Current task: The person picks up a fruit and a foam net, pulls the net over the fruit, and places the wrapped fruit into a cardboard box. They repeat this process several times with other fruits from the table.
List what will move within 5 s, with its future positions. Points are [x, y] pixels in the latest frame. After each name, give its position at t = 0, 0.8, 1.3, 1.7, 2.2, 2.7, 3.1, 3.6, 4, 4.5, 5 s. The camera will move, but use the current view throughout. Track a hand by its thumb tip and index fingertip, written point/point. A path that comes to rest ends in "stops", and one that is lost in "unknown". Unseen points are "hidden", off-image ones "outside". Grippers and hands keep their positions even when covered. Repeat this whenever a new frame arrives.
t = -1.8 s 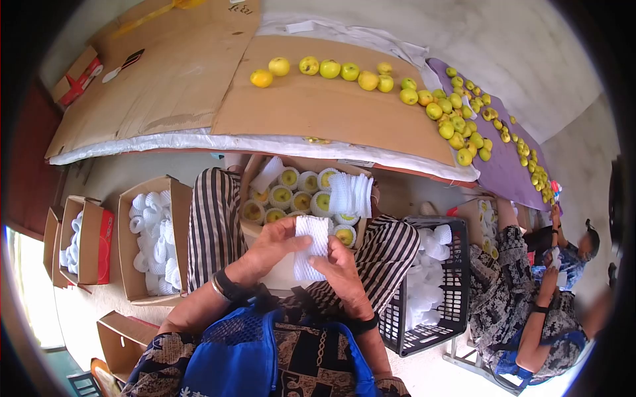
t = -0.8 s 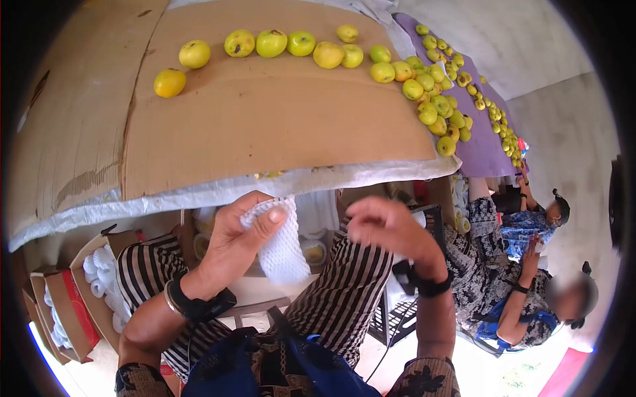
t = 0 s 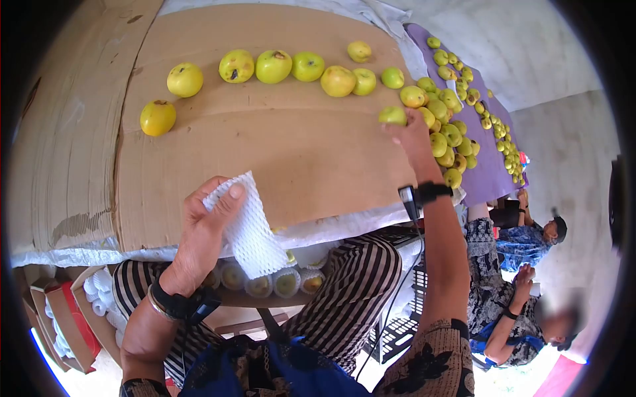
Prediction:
green apple: [393, 117] [331, 159] [290, 161] [304, 177] [298, 193] [291, 196] [286, 197] [280, 188] [286, 182] [295, 179] [272, 207]
white foam net: [247, 226] [237, 215] [229, 212] [224, 207] [219, 204] [220, 203] [224, 197] [230, 216] [215, 200] [234, 207] [223, 170]
left hand: [238, 186]/[246, 195] [223, 173]/[230, 178] [219, 174]/[226, 170] [215, 168]/[223, 163] [213, 169]/[221, 161] [214, 169]/[219, 162] [216, 164]/[214, 154] [234, 211]/[226, 184] [233, 208]/[234, 200] [237, 204]/[237, 196] [231, 189]/[230, 180]
right hand: [382, 127]/[394, 114] [326, 179]/[340, 140] [286, 173]/[302, 142] [297, 196]/[318, 159] [293, 213]/[309, 181] [289, 216]/[304, 184] [286, 216]/[296, 174] [280, 204]/[294, 166] [282, 201]/[300, 164] [290, 194]/[312, 165] [290, 220]/[268, 174]

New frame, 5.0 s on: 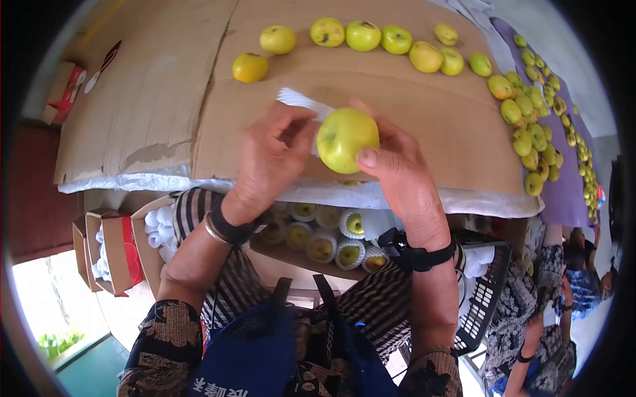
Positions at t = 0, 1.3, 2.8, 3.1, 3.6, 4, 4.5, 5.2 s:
green apple: [348, 140] [355, 127] [314, 118] [333, 133] [320, 137] [317, 137] [266, 116] [280, 128]
white foam net: [306, 107] [344, 103] [320, 114] [335, 134] [323, 138] [319, 138] [287, 123] [300, 130]
left hand: [311, 126]/[312, 117] [324, 131]/[320, 125] [306, 108]/[315, 95] [321, 121]/[332, 117] [330, 128]/[317, 89] [303, 113]/[324, 94] [243, 93]/[269, 82] [270, 118]/[284, 86]
right hand: [362, 150]/[349, 116] [335, 149]/[381, 95] [343, 149]/[375, 90] [322, 162]/[357, 89] [320, 163]/[353, 101] [318, 169]/[354, 102] [335, 135]/[365, 102] [330, 135]/[338, 143]

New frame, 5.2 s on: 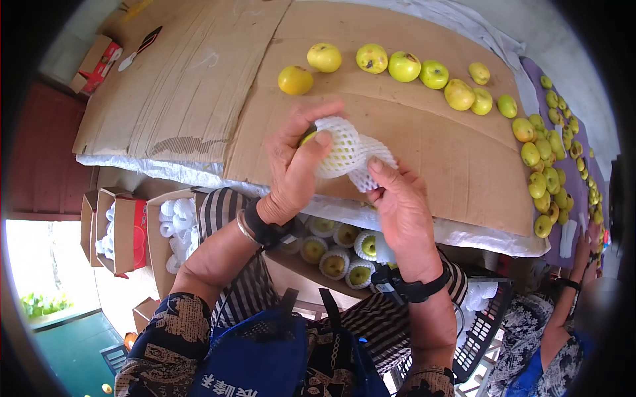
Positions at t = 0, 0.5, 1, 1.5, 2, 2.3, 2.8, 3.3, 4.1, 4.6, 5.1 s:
green apple: [330, 147] [331, 152] [337, 151] [338, 148] [357, 151] [350, 147] [345, 148] [358, 128] [372, 167] [374, 169] [369, 166]
white foam net: [348, 152] [349, 160] [356, 158] [347, 153] [356, 151] [346, 146] [344, 150] [356, 135] [370, 167] stops
left hand: [323, 136]/[338, 108] [323, 137]/[340, 124] [322, 129]/[336, 122] [337, 127]/[342, 117] [343, 119]/[353, 115] [334, 123]/[357, 121] [308, 112]/[347, 111] [324, 109]/[363, 112] [350, 136]/[367, 120] [372, 147]/[384, 137] [369, 158]/[367, 135]
right hand: [375, 161]/[379, 169] [365, 166]/[374, 164] [361, 173]/[378, 164] [359, 178]/[365, 139] [380, 164]/[384, 131] [375, 159]/[382, 151] [371, 163]/[369, 165] [384, 160]/[392, 140] [357, 183]/[394, 127] [364, 180]/[397, 149] [348, 204]/[402, 133]

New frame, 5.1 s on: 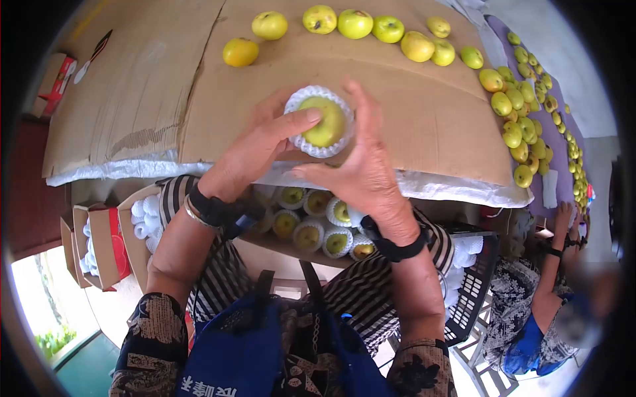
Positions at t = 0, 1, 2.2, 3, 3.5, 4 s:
green apple: [320, 121] [310, 207] [313, 198] [313, 203] [306, 211] hidden
white foam net: [319, 122] [303, 208] [310, 200] [311, 204] [303, 211] hidden
left hand: [316, 111]/[316, 92] [297, 227]/[279, 156] [240, 184]/[242, 153] [248, 177]/[253, 156] outside [270, 395]/outside
right hand: [303, 166]/[351, 81] [290, 247]/[277, 195] [305, 213]/[312, 188] [302, 219]/[310, 183] [297, 229]/[309, 221] [264, 195]/[267, 185]

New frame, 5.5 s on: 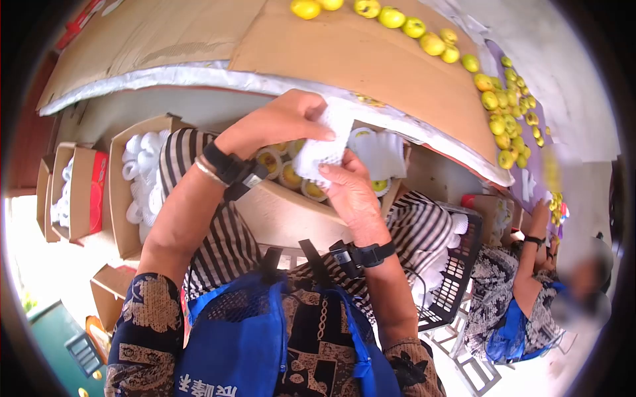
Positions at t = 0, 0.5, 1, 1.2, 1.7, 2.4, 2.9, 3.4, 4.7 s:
white foam net: [324, 144] [346, 145] [375, 78] [346, 67] [359, 72] [355, 68] [355, 62] [356, 56] [348, 56]
yellow apple: [431, 44] [431, 44] [431, 44] [431, 44] [431, 44] [431, 44] [431, 44] [433, 44] [394, 64]
left hand: [330, 137]/[317, 130] [369, 138]/[365, 128] [399, 64]/[396, 59] [370, 48]/[367, 45] [381, 51]/[378, 49] [368, 39]/[362, 44] [361, 30]/[360, 34] [363, 24]/[361, 27] [351, 58]/[357, 52]
right hand: [322, 168]/[323, 145] [354, 169]/[357, 153] [395, 99]/[394, 91] [359, 81]/[355, 82] [370, 72]/[364, 73] [381, 65]/[378, 68] [425, 58]/[431, 57] [435, 50]/[441, 36] [390, 75]/[409, 55]

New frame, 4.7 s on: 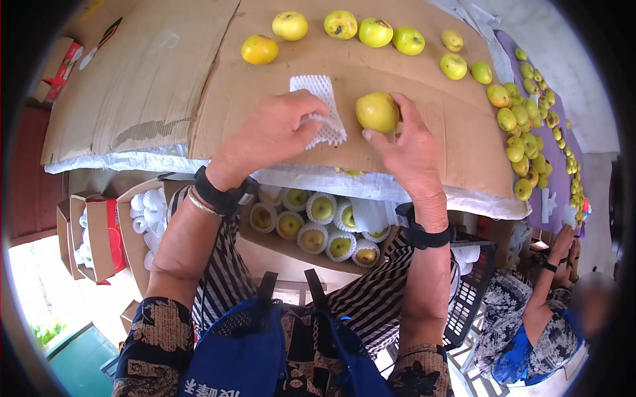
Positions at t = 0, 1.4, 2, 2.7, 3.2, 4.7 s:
white foam net: [319, 109] [338, 132] [360, 126] [355, 129] [350, 129] [348, 135]
yellow apple: [378, 112] [355, 153] [367, 161] [363, 155] [355, 150] [343, 146]
left hand: [314, 127]/[323, 114] [325, 143]/[332, 131] [359, 176]/[345, 135] [355, 180]/[336, 138] [349, 180]/[341, 131] [346, 162]/[318, 134]
right hand: [372, 133]/[396, 98] [351, 180]/[380, 132] [357, 167]/[385, 132] [360, 162]/[380, 137] [343, 169]/[376, 139] [347, 181]/[373, 133]

